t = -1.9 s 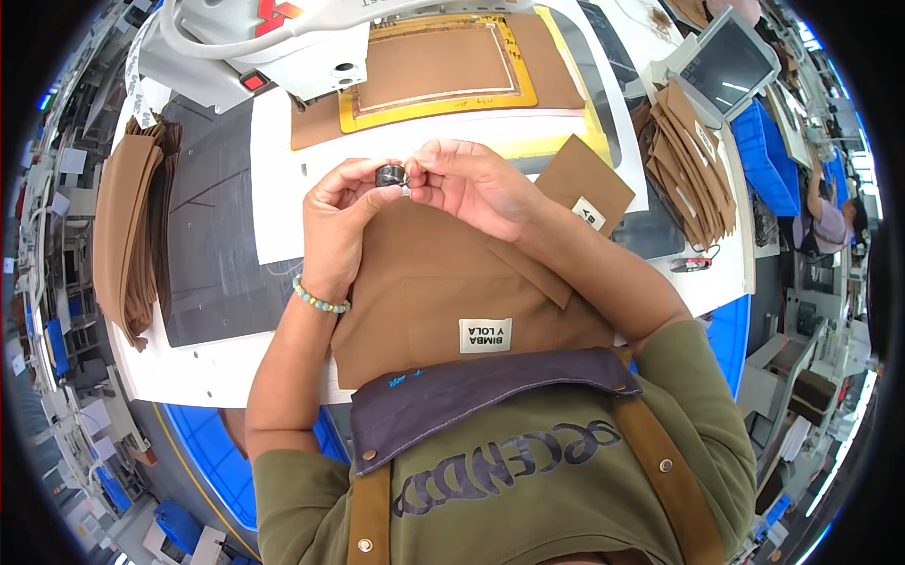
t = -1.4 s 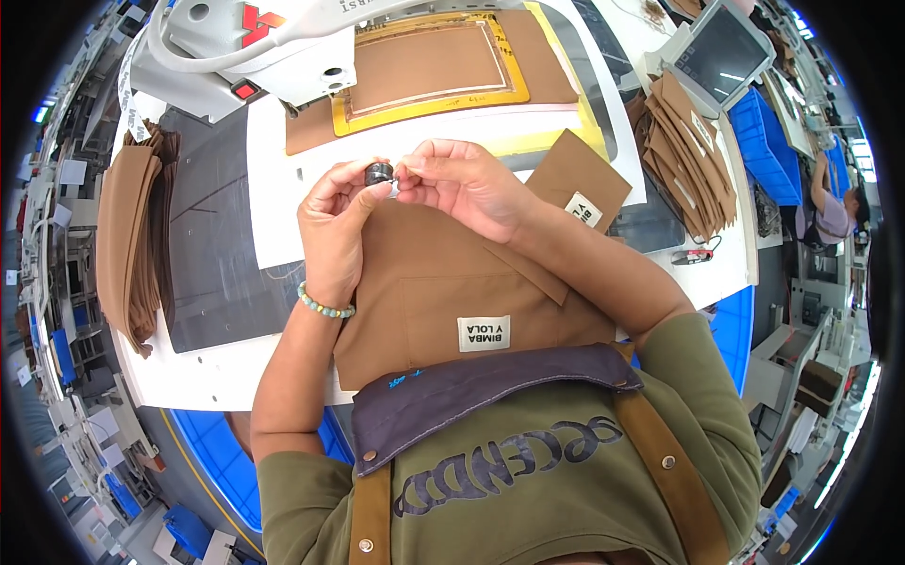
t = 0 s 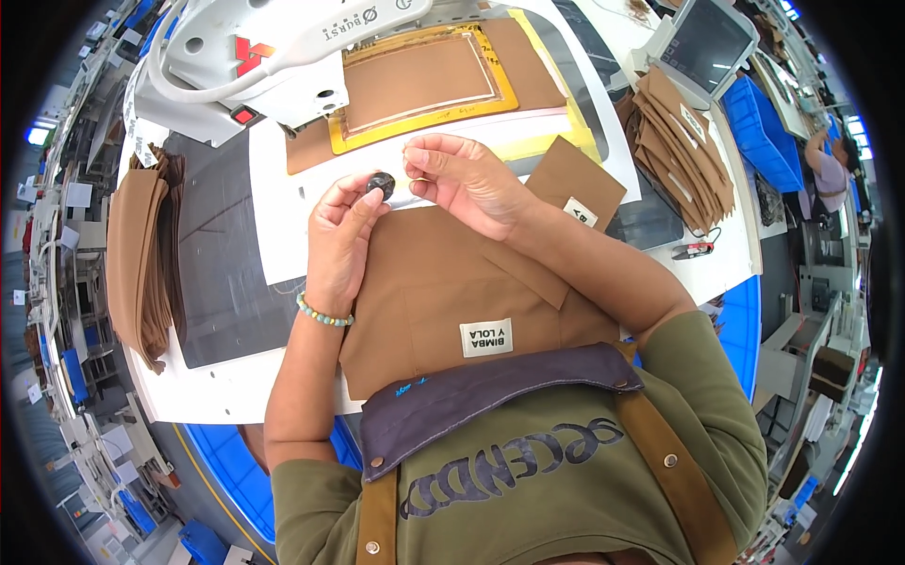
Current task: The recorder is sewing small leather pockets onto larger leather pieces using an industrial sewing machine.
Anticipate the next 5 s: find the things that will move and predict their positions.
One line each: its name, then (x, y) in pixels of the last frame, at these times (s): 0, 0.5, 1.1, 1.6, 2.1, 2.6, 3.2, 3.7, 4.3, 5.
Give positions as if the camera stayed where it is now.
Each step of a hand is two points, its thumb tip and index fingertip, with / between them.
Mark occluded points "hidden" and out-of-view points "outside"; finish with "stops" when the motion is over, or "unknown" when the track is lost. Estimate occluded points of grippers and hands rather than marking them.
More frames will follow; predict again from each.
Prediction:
left hand: (373, 194)/(371, 174) (372, 193)/(380, 175) stops
right hand: (418, 155)/(406, 152) (416, 162)/(398, 163) (407, 169)/(394, 177) (406, 169)/(393, 178) (406, 166)/(393, 176) (404, 171)/(394, 179) (410, 163)/(393, 171) stops

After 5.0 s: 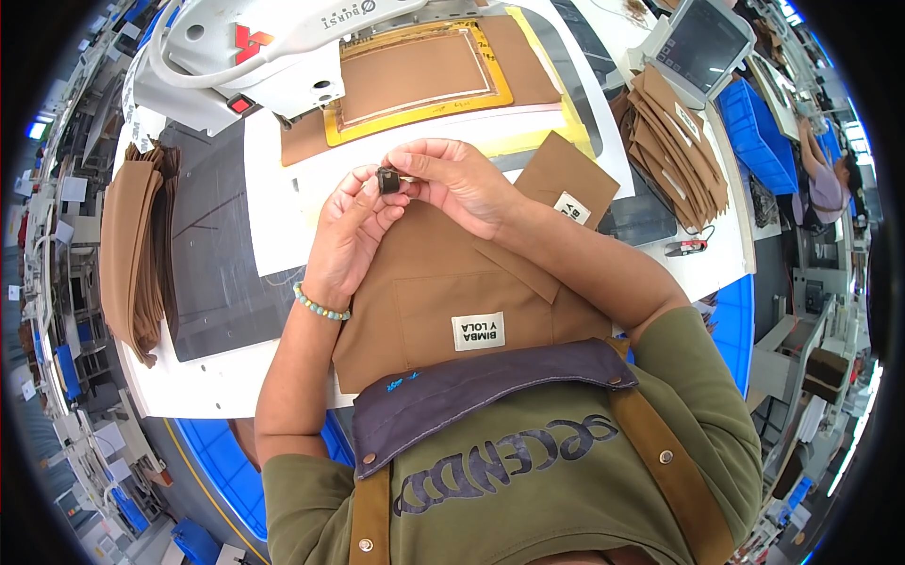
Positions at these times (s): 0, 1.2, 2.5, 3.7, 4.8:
right hand: (404, 156)/(387, 162) (407, 153)/(391, 159) (400, 147)/(387, 150) stops

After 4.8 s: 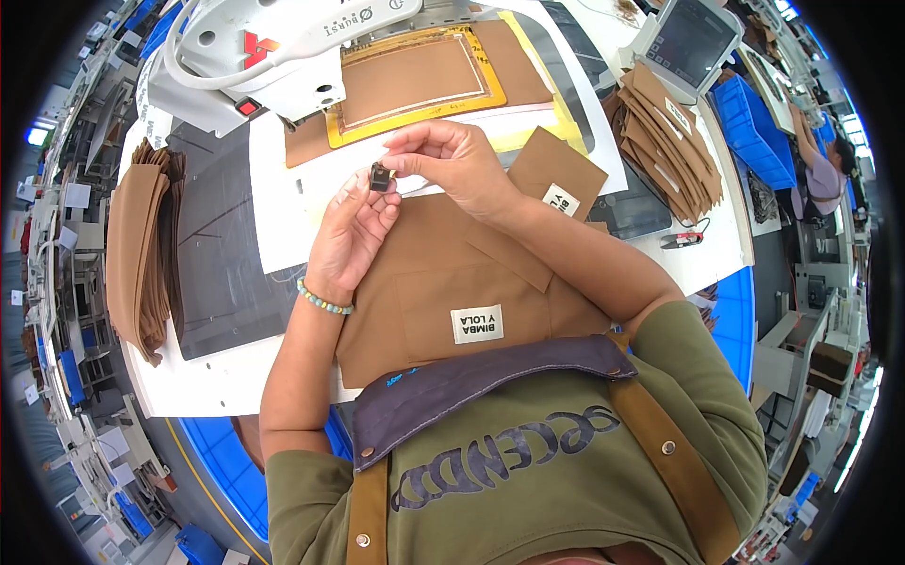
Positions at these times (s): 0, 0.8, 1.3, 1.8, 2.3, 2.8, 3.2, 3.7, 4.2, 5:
small dark metal bobbin case: (380, 177) (382, 177) (381, 177) (381, 177) (383, 177) (380, 174) (381, 175) (382, 177) (385, 177) (505, 107)
left hand: (356, 178)/(381, 168) (358, 178)/(384, 167) (356, 177)/(383, 167) (357, 177)/(382, 167) (358, 178)/(381, 166) (357, 176)/(382, 165) (358, 177)/(382, 164) (360, 177)/(383, 165) (365, 179)/(383, 166) (496, 116)/(505, 95)
right hand: (393, 165)/(386, 151) (393, 164)/(387, 152) (394, 165)/(387, 153) (391, 165)/(386, 154) (391, 168)/(385, 154) (393, 160)/(389, 149) (393, 161)/(388, 151) (390, 165)/(385, 155) (390, 166)/(384, 158) (687, 250)/(685, 230)

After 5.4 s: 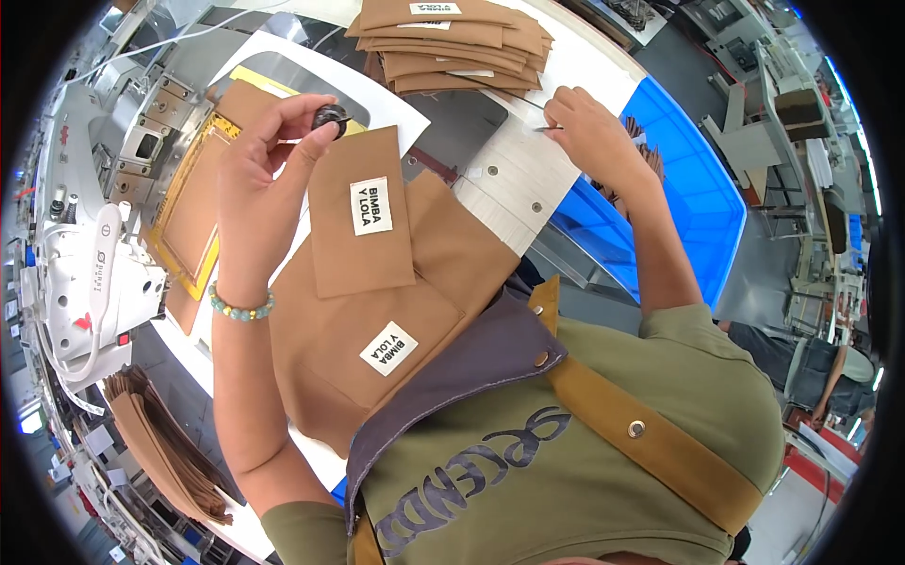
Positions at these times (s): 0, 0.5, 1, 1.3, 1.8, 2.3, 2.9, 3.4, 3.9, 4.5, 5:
small dark metal bobbin case: (330, 120) (433, 100) (433, 120) (331, 129) (262, 208) (255, 239) (213, 248) (245, 239) (250, 237) (241, 241) (240, 246)
red and black thread snips: (556, 129) (510, 142) (453, 146) (523, 122) (550, 123) stops
left hand: (328, 131)/(330, 105) (432, 112)/(436, 86) (425, 135)/(436, 105) (315, 135)/(336, 118) (242, 218)/(276, 190) (237, 253)/(256, 226) (207, 267)/(213, 240) (243, 252)/(235, 230) (246, 248)/(240, 225) (229, 252)/(239, 227) (224, 255)/(244, 240)
right hand: (555, 123)/(555, 113) (499, 93)/(452, 129) (455, 157)/(475, 186) (503, 127)/(514, 115) (297, 191)/(271, 192) (224, 210)/(222, 215) (239, 215)/(243, 227) (238, 213)/(233, 219) (237, 207)/(230, 216) (242, 222)/(240, 219) (251, 227)/(244, 226)

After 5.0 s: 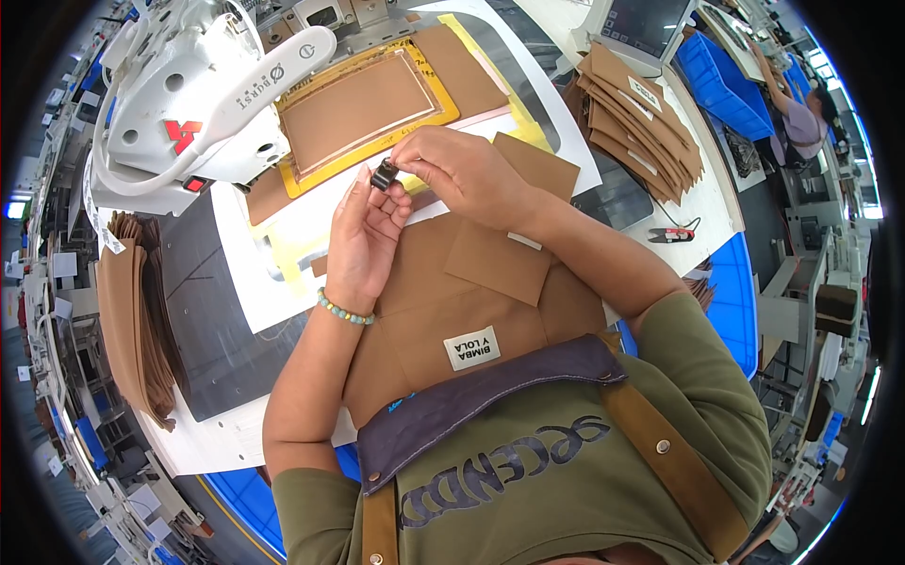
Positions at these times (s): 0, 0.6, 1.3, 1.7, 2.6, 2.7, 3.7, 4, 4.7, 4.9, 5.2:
small dark metal bobbin case: (383, 175) (387, 176) (391, 175) (400, 176) (360, 166) (347, 171) hidden hidden hidden hidden hidden
left hand: (358, 173)/(387, 172) (361, 171)/(390, 178) (365, 170)/(394, 175) (375, 172)/(392, 174) (369, 178)/(359, 150) (356, 184)/(347, 154) (353, 474)/(357, 470) (361, 352)/(352, 347) (384, 346)/(377, 340) (382, 349)/(375, 343) (376, 358)/(370, 351)
right hand: (412, 166)/(402, 160) (411, 168)/(407, 161) (411, 164)/(410, 160) (408, 162)/(401, 160) (421, 119)/(408, 135) (404, 139)/(394, 143) (569, 265)/(567, 258) (590, 279)/(589, 247) stops

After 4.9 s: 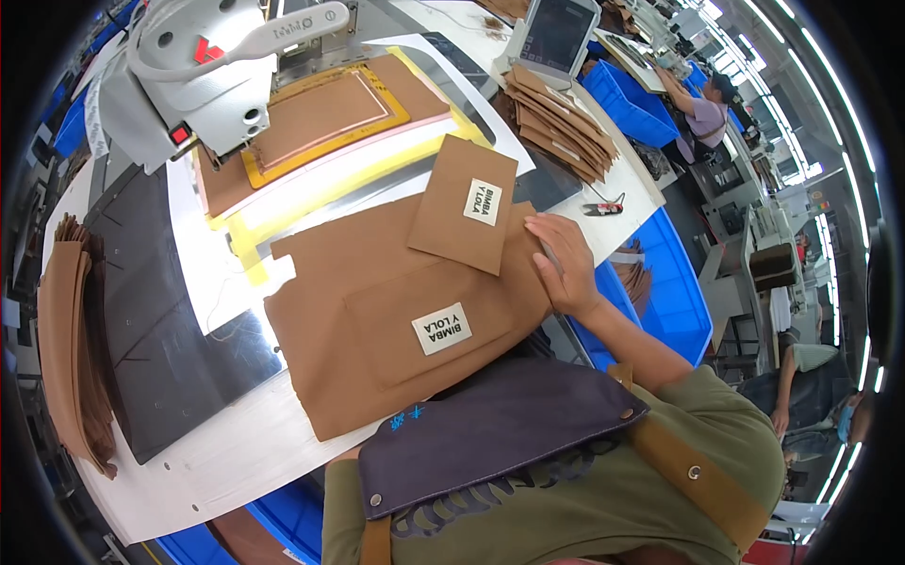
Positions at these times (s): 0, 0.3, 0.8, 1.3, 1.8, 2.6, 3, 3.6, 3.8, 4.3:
small brown pocket piece with white label: (464, 203) (464, 203) (464, 203) (464, 203) (464, 203) (464, 203) (464, 203) (464, 203) (463, 212) (314, 108)
left hand: (335, 391)/(326, 386) (330, 401)/(322, 395) (322, 411)/(315, 405) (320, 423)/(315, 418) (320, 409)/(315, 405) (308, 414)/(305, 409) (321, 456)/(318, 450) (314, 431)/(312, 409) (301, 405)/(301, 379) (193, 249)/(189, 214)
right hand: (537, 257)/(534, 228) (538, 256)/(536, 227) (537, 253)/(534, 231) (538, 253)/(534, 236) (536, 257)/(533, 243) (518, 204)/(522, 187) (523, 173)/(523, 175) (481, 205)/(465, 192) (454, 219)/(451, 208) (330, 93)/(326, 94)

